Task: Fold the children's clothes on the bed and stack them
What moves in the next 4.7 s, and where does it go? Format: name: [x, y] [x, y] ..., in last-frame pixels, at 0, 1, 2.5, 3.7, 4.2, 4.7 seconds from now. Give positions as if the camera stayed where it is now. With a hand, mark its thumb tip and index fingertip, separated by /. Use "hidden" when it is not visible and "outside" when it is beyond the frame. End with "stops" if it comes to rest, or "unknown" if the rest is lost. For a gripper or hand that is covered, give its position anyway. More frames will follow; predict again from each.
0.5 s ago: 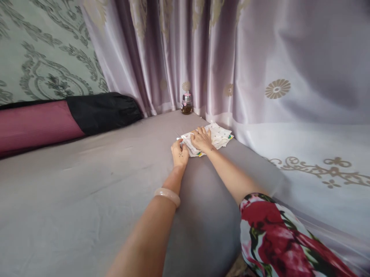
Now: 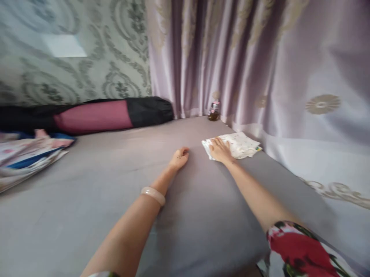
pink and white heart-print child's shirt: [38, 142] [38, 142] [2, 136] [98, 150] [110, 151] [115, 149]
left hand: [187, 154]/[191, 150] [93, 159]/[93, 161] [4, 129]/[7, 136] [128, 149]/[134, 149] [110, 168]/[119, 159] unknown
right hand: [212, 145]/[211, 140] [131, 169]/[139, 160] unknown

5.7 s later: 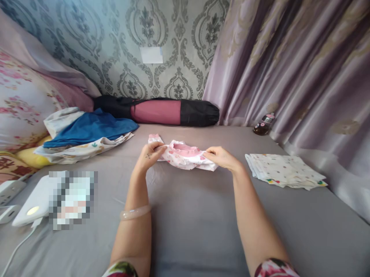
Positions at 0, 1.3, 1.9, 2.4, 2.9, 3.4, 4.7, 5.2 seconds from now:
pink and white heart-print child's shirt: [182, 156] [199, 132] [195, 132] [180, 177] [180, 193] [180, 196] [180, 171] [182, 171]
left hand: [167, 148]/[167, 150] [170, 101]/[168, 105] [165, 99]/[167, 102] [105, 104]/[116, 98] [162, 143]/[163, 146] [166, 153]/[166, 154] [173, 139]/[174, 140] [181, 149]/[180, 145]
right hand: [204, 153]/[204, 157] [230, 102]/[225, 105] [229, 101]/[223, 106] [279, 110]/[260, 117] [206, 141]/[205, 143] [200, 153]/[200, 155] [190, 140]/[191, 140] [188, 149]/[186, 145]

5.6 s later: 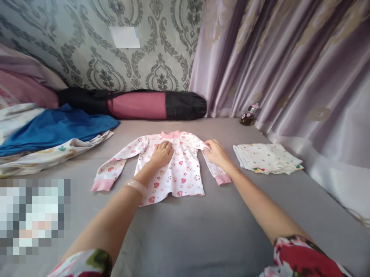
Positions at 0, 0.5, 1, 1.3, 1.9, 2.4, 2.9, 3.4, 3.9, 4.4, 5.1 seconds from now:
left hand: [172, 150]/[172, 145] [174, 152]/[175, 148] [201, 182]/[197, 180] [206, 194]/[203, 190] [201, 191]/[202, 194] [210, 188]/[209, 193] [212, 193]/[209, 190] [207, 189]/[207, 192] [201, 184]/[202, 174] [205, 187]/[204, 175] [201, 184]/[200, 174]
right hand: [204, 148]/[203, 145] [219, 155]/[215, 153] [216, 165]/[216, 167] [216, 171]/[219, 171] [238, 138]/[235, 137] [237, 139]/[235, 138] [207, 146]/[202, 145] [204, 147]/[200, 149] [202, 141]/[197, 138] [214, 139]/[214, 136] [175, 140]/[176, 135]

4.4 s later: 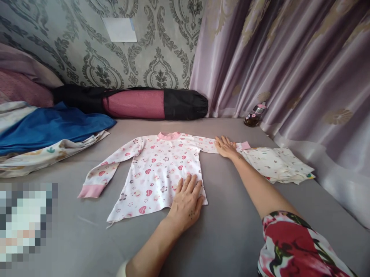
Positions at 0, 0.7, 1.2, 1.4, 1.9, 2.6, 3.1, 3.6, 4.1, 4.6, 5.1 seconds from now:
left hand: [202, 197]/[202, 183] [198, 193]/[197, 182] [200, 201]/[201, 188] [172, 185]/[173, 176] [99, 181]/[92, 184] [72, 146]/[75, 141] [77, 134]/[71, 121] [91, 142]/[91, 134] [131, 146]/[133, 140] [127, 144]/[128, 140] [134, 149]/[136, 143]
right hand: [215, 142]/[215, 138] [173, 142]/[175, 136] [173, 139]/[176, 133] [169, 139]/[172, 132] [143, 144]/[146, 138] [142, 143]/[146, 137] [139, 144]/[142, 138] unknown

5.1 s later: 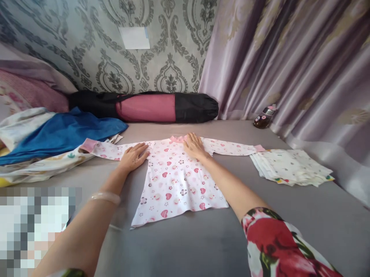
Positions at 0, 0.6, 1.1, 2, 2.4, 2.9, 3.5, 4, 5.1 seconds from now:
left hand: [148, 153]/[149, 147] [137, 147]/[136, 149] [143, 174]/[139, 181] [150, 204]/[149, 194] [147, 202]/[146, 194] [147, 181]/[151, 171] [167, 185]/[170, 180] [206, 200]/[196, 179] [208, 202]/[199, 179]
right hand: [183, 142]/[186, 135] [182, 169]/[182, 156] [202, 232]/[190, 225] [219, 197]/[232, 206] [221, 199]/[234, 207] [187, 181]/[186, 172] [194, 188]/[193, 172] [191, 159]/[193, 149] [201, 147]/[198, 143]

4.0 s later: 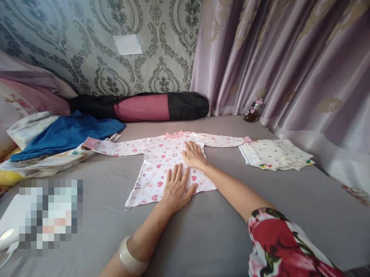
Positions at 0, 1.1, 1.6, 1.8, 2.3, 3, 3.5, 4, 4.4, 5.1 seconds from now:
pink and white heart-print child's shirt: [171, 165] [171, 165] [175, 164] [176, 163] [179, 162] [190, 147] [182, 158] [179, 163] stops
left hand: [196, 185]/[188, 168] [197, 186]/[191, 169] [199, 182]/[194, 166] [197, 158]/[193, 161] [201, 141]/[199, 137] [208, 146]/[200, 134] [170, 139]/[169, 136] [159, 136]/[158, 133] [166, 144]/[169, 140] [162, 144]/[164, 136]
right hand: [183, 151]/[186, 143] [193, 140]/[191, 137] [235, 140]/[240, 140] [234, 140]/[239, 139] [236, 131]/[238, 128] [218, 115]/[217, 110] [195, 124]/[195, 117] [174, 154]/[165, 146] [180, 145]/[171, 143] [187, 144]/[189, 138]

